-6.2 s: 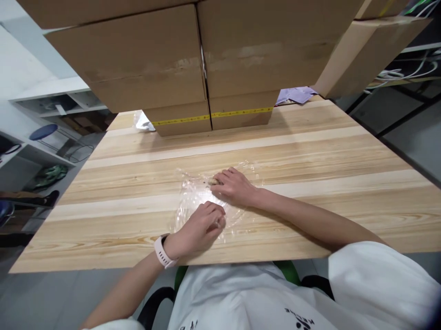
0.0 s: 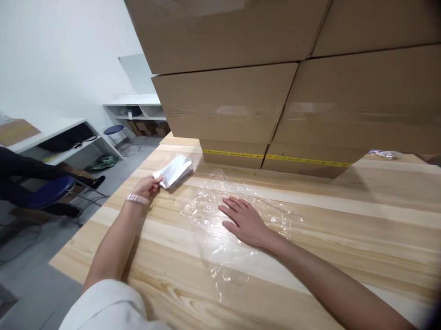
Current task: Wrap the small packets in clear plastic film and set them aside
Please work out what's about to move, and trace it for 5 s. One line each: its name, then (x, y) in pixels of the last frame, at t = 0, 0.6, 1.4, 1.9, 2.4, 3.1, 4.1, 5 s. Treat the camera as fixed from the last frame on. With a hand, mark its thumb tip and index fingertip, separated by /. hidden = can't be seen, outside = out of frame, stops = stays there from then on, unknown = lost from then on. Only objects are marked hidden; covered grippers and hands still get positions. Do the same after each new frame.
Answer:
clear plastic film sheet: (231, 225) (231, 225) (266, 225) (175, 180) (178, 173) (182, 161) stops
silver-green and red-gold packets: (174, 172) (186, 321) outside (303, 319) (283, 284) (307, 302) (254, 262) (243, 247)
clear plastic film sheet: hidden hidden hidden hidden hidden hidden (254, 262) (280, 303)
large silver and purple packets: (174, 171) (185, 312) (306, 327) (302, 308) (284, 276) (307, 275) (308, 230) (321, 241)
clear plastic film sheet: hidden (184, 287) (305, 294) (303, 280) (285, 253) (309, 264) (308, 227) (324, 238)
left hand: (167, 175)/(162, 178) (162, 294)/(156, 295) (255, 261)/(264, 246) (176, 190)/(177, 185) unknown
right hand: (223, 222)/(218, 207) (208, 307)/(201, 257) outside/(286, 315) outside/(278, 299) (279, 322)/(277, 269) outside/(294, 317) (305, 228)/(300, 215) (264, 296)/(254, 280)

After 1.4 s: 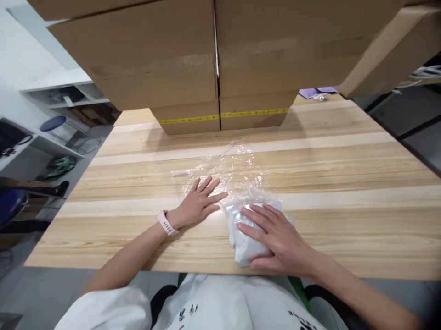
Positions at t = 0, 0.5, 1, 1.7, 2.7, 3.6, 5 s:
clear plastic film sheet: (224, 174) (139, 161) (138, 152) (135, 138) stops
silver-green and red-gold packets: (252, 237) (250, 225) (236, 209) (245, 210) (216, 203) (207, 195) (200, 196)
clear plastic film sheet: hidden hidden hidden hidden (215, 206) (232, 224) (199, 236)
large silver and purple packets: (254, 229) (251, 220) (237, 204) (247, 195) (255, 170) (262, 173) (262, 173)
clear plastic film sheet: (253, 211) (251, 203) (238, 189) (247, 188) (255, 167) (264, 171) (264, 171)
left hand: (218, 203)/(226, 191) (142, 170)/(143, 165) unknown
right hand: (249, 261)/(238, 226) (244, 247)/(233, 219) (235, 233)/(230, 200) (248, 228)/(236, 221) (252, 168)/(250, 159) (223, 221)/(215, 214) (203, 228)/(200, 217)

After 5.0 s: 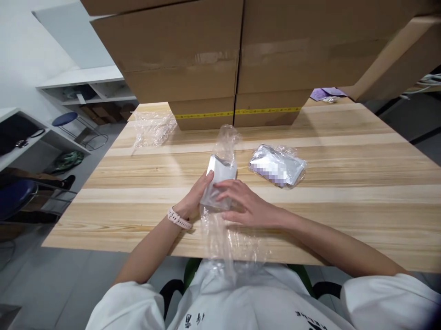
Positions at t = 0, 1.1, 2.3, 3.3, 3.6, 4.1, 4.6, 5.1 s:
silver-green and red-gold packets: (219, 183) (209, 178) (221, 188) (204, 181) (199, 185) (204, 187) (202, 188) (207, 186)
clear plastic film sheet: (224, 215) (228, 208) (271, 214) (249, 218) stops
left hand: (216, 170)/(222, 173) (225, 189)/(221, 182) (206, 186)/(205, 172) (202, 169)/(203, 169) (197, 184)/(193, 175) (199, 183)/(198, 174) (189, 186)/(188, 174) (199, 184)/(198, 176)
right hand: (223, 213)/(218, 203) (240, 184)/(234, 175) (293, 187)/(285, 185) (212, 204)/(198, 184) (212, 212)/(202, 196) (199, 216)/(192, 179) (198, 211)/(195, 185) (197, 216)/(194, 180)

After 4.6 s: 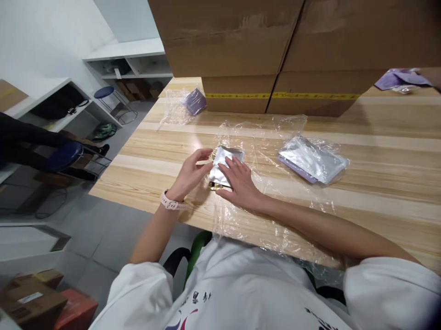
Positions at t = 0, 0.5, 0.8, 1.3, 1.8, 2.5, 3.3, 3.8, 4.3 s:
silver-green and red-gold packets: (226, 169) (230, 168) (235, 160) (252, 163) (250, 166) (253, 156) (408, 147) (432, 117) (378, 92)
clear plastic film sheet: (269, 202) (269, 202) (269, 202) (270, 206) (267, 208) (271, 203) (197, 170) (182, 150) (168, 161)
left hand: (213, 164)/(213, 153) (223, 165)/(222, 157) (230, 165)/(230, 155) (217, 182)/(220, 185) (233, 176)/(234, 164) (244, 176)/(242, 163) (177, 159)/(176, 153) (203, 144)/(201, 132) (281, 180)/(288, 159)
right hand: (216, 191)/(217, 166) (215, 196)/(217, 161) (231, 177)/(231, 148) (252, 170)/(249, 161) (256, 164)/(255, 152) (252, 170)/(252, 154) (391, 166)/(394, 156) (405, 120)/(423, 120) unknown

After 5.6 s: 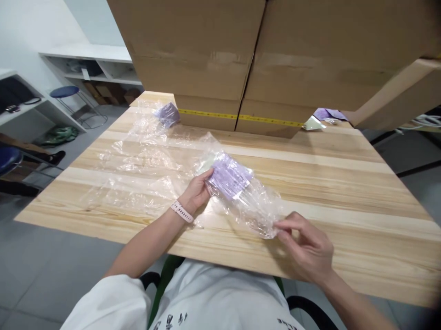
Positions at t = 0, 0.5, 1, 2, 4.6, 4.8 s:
large silver and purple packets: (229, 177) (225, 187) (232, 193) (236, 198) (319, 142) (316, 141)
clear plastic film sheet: (245, 195) (252, 215) (245, 218) (263, 219) (178, 190) (173, 192)
left hand: (215, 169)/(219, 167) (220, 176)/(217, 177) (232, 176)/(230, 181) (237, 199)/(235, 175) (187, 174)/(188, 159) (180, 172)/(181, 159)
right hand: (278, 230)/(275, 226) (373, 253)/(389, 228) (259, 207)/(260, 213) (254, 203)/(246, 186) (306, 140)/(311, 131) (298, 141)/(304, 128)

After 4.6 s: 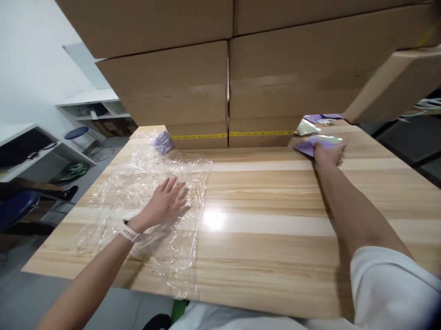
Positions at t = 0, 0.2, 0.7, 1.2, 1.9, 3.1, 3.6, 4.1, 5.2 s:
clear plastic film sheet: (121, 202) (121, 202) (121, 202) (121, 202) (117, 206) (112, 169) hidden hidden (154, 145)
clear plastic film sheet: (176, 220) (172, 222) (155, 223) (146, 219) (147, 225) (117, 170) hidden hidden (158, 146)
film-wrapped purple packet: (163, 143) (163, 143) (163, 143) (167, 146) (211, 183) (248, 202) (247, 200) (240, 199) (228, 206)
left hand: (185, 200)/(185, 184) (179, 198)/(179, 184) (159, 201)/(166, 196) (153, 203)/(158, 202) (149, 202)/(153, 202) (91, 173)/(90, 172) unknown
right hand: (299, 151)/(303, 141) (291, 152)/(295, 138) (185, 164)/(176, 163) (164, 147)/(159, 143) (215, 187)/(209, 189) (252, 214)/(243, 208) (252, 210)/(243, 204) (238, 229)/(234, 206) (241, 213)/(239, 192)

